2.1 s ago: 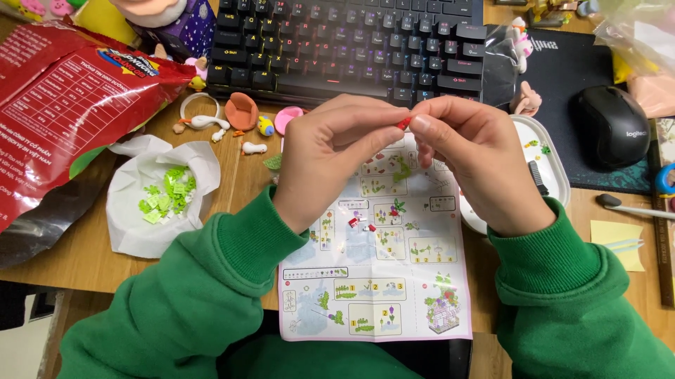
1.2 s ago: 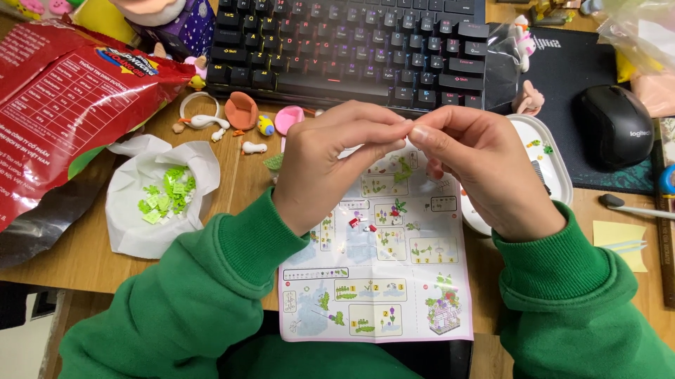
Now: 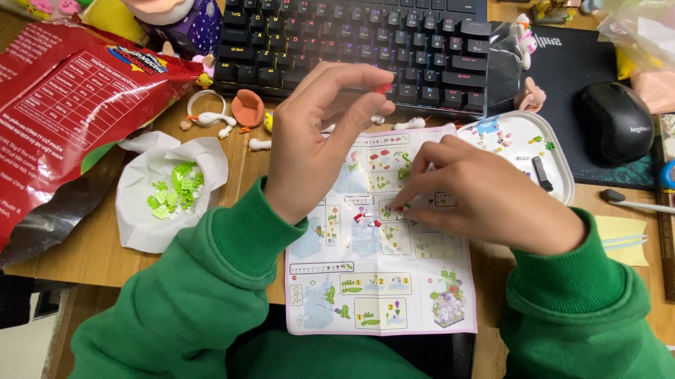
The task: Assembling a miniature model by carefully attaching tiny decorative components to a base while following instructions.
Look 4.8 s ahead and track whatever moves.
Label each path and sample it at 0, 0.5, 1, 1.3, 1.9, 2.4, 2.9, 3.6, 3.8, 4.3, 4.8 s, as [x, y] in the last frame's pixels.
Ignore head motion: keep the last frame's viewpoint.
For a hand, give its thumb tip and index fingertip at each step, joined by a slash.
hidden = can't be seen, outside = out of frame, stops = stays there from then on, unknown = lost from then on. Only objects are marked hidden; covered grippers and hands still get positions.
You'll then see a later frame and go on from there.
red miniature brick assembly: [384, 88] [386, 90] [388, 92] [394, 98] [415, 128] [417, 134] [417, 135] [418, 145] [418, 144] [414, 128] [413, 133]
left hand: [377, 97]/[385, 83] [379, 97]/[389, 84] [381, 100]/[392, 87] [387, 110]/[398, 87] [413, 138]/[422, 117] [411, 139]/[422, 123] [413, 141]/[421, 125] [411, 148]/[423, 131] [413, 148]/[424, 131] [410, 133]/[423, 121] [412, 141]/[423, 126]
right hand: [411, 216]/[395, 205] [402, 216]/[397, 208] [397, 213]/[401, 206] [402, 175]/[401, 168] [424, 134]/[428, 126] [431, 138]/[448, 105] [429, 139]/[438, 109] [426, 147]/[438, 126] [426, 146]/[432, 124] [423, 135]/[420, 123] [424, 129]/[422, 136]

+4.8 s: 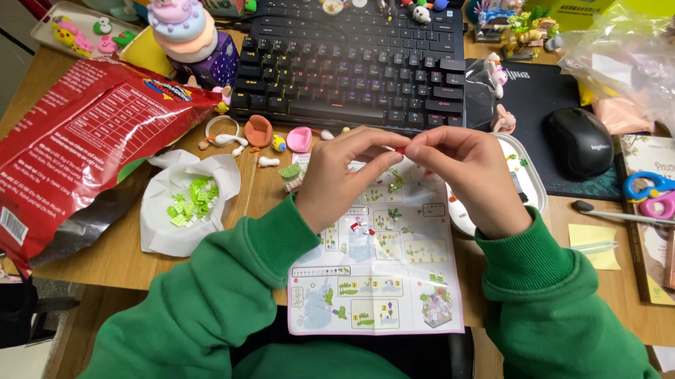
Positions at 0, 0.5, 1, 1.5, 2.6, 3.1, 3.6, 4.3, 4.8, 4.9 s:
red miniature brick assembly: [400, 151] [382, 127] [379, 122] [372, 116] [358, 102] [377, 118] [402, 152] [400, 147] stops
small red brick: [355, 226] [355, 226] [355, 226] hidden hidden [422, 145] [406, 159] [402, 154] stops
left hand: [398, 156]/[407, 144] [378, 137]/[384, 120] [373, 131]/[380, 113] [366, 126]/[373, 109] [355, 105]/[357, 99] [375, 125]/[376, 115] [396, 158]/[402, 144] [394, 155]/[395, 145] [391, 154]/[391, 148] [389, 153]/[389, 149]
right hand: [409, 147]/[408, 153] [406, 192]/[400, 185] [388, 228]/[385, 214] [354, 238]/[354, 223] [346, 253]/[333, 249] [416, 151]/[426, 134] [408, 161]/[415, 143] [410, 152]/[410, 136] [410, 151]/[405, 130] [406, 154]/[405, 128]

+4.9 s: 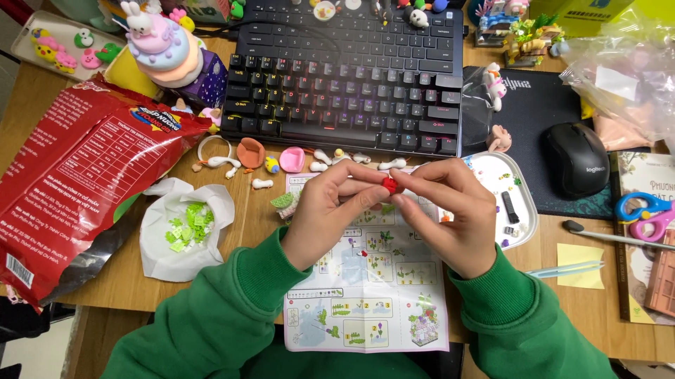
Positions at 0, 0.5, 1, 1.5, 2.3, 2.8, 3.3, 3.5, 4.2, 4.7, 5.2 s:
red miniature brick assembly: [389, 184] [388, 186] [387, 182] [391, 184] [394, 191] [372, 169] [363, 164] [358, 165] [360, 161] [378, 170] [394, 186]
small rounded red piece: [364, 254] [364, 254] [364, 254] [364, 254] [364, 254] [364, 254] [364, 254] [364, 254] hidden hidden [406, 189]
left hand: [382, 192]/[382, 184] [383, 192]/[385, 183] [383, 187]/[387, 178] [385, 188]/[390, 174] [394, 197]/[402, 182] [371, 175]/[376, 165] [364, 172]/[366, 161] [359, 172]/[355, 166] [361, 170]/[360, 158] [375, 178]/[385, 162] [385, 188]/[400, 169]
right hand: [398, 194]/[397, 171] [398, 190]/[397, 176] [401, 185]/[395, 172] [409, 182]/[394, 173] [395, 194]/[386, 190] [389, 220]/[384, 190] [403, 216]/[406, 208] [394, 230]/[390, 223] [406, 219]/[406, 215] [428, 180]/[430, 177] [409, 197]/[427, 167]

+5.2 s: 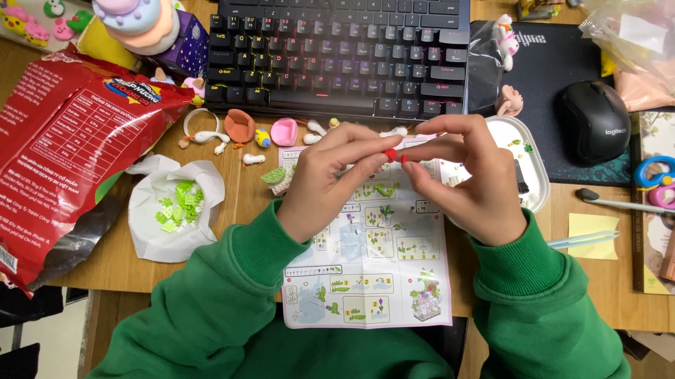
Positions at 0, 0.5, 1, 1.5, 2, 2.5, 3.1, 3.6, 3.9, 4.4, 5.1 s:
red miniature brick assembly: [390, 155] [394, 162] [393, 159] [394, 156] [392, 158] [391, 151] [391, 158] [394, 158] [395, 158] [372, 137] [367, 137]
left hand: [381, 158]/[397, 136] [383, 166]/[398, 149] [385, 163]/[395, 145] [387, 165]/[395, 143] [385, 165]/[393, 146] [384, 158]/[385, 143] [386, 165]/[390, 149] [386, 163]/[392, 155] [390, 161]/[396, 145] [362, 141]/[368, 126] [364, 145]/[366, 128]
right hand: [407, 167]/[426, 133] [403, 173]/[420, 141] [405, 166]/[422, 143] [403, 161]/[406, 153] [403, 161]/[401, 155] [404, 156]/[396, 148] [400, 163]/[397, 153] [395, 165]/[397, 155] [399, 165]/[401, 152] [394, 219]/[390, 213] [400, 218]/[396, 208]

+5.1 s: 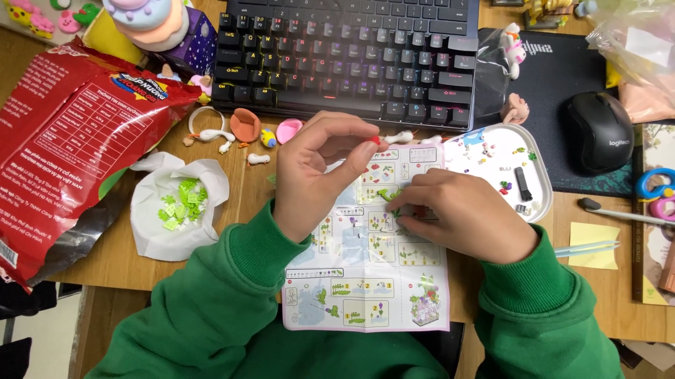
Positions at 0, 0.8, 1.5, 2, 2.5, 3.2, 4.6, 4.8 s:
red miniature brick assembly: [376, 140] [393, 153] [401, 166] [401, 164] [396, 164] [398, 196] [397, 173] [400, 171]
tiny green leaf piece: [395, 214] [414, 168] [414, 165] [416, 166] [407, 168] [402, 197] [411, 174] [413, 175]
left hand: [373, 148]/[374, 131] [393, 164]/[391, 139] [403, 180]/[398, 141] [405, 174]/[406, 146] [392, 170]/[394, 129] [390, 192]/[405, 186] [395, 186]/[389, 142] [393, 182]/[392, 147]
right hand: [404, 221]/[400, 212] [420, 174]/[416, 153] [413, 167]/[407, 152] [415, 164]/[409, 153] [410, 167]/[407, 155] [410, 201]/[408, 186] [416, 180]/[409, 163] [416, 178]/[415, 164]

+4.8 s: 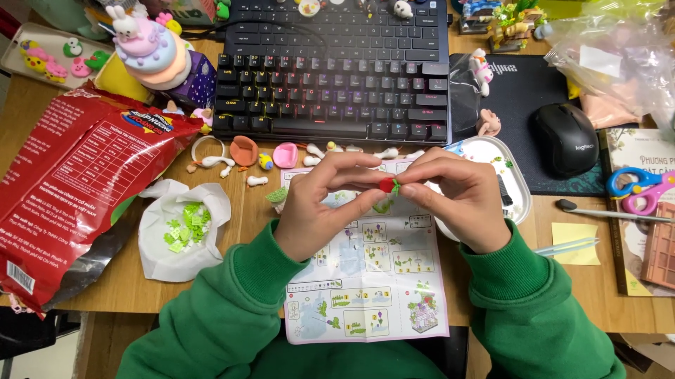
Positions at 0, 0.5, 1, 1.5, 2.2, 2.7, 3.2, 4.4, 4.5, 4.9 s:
red miniature brick assembly: [386, 184] [384, 181] [384, 181] [384, 183] [383, 181] [382, 183] [356, 177] [365, 197] [368, 197] [376, 184]
tiny green leaf piece: [395, 185] [394, 184] [393, 181] [393, 183] [390, 177] [390, 183] [364, 180] [372, 197] [376, 195] [385, 182]
left hand: [381, 194]/[377, 163] [380, 189]/[382, 167] [380, 185]/[385, 170] [381, 187]/[385, 173] [384, 195]/[383, 175] [382, 198]/[384, 177] [360, 182]/[362, 173] [366, 205]/[369, 176] [367, 207]/[370, 176] [343, 327]/[363, 272]
right hand: [401, 190]/[399, 177] [396, 191]/[397, 176] [393, 190]/[394, 164] [393, 193]/[395, 169] [396, 182]/[395, 168] [394, 189]/[396, 179] [382, 216]/[383, 204] [378, 199]/[369, 184] [381, 198]/[372, 183] [393, 190]/[379, 173]

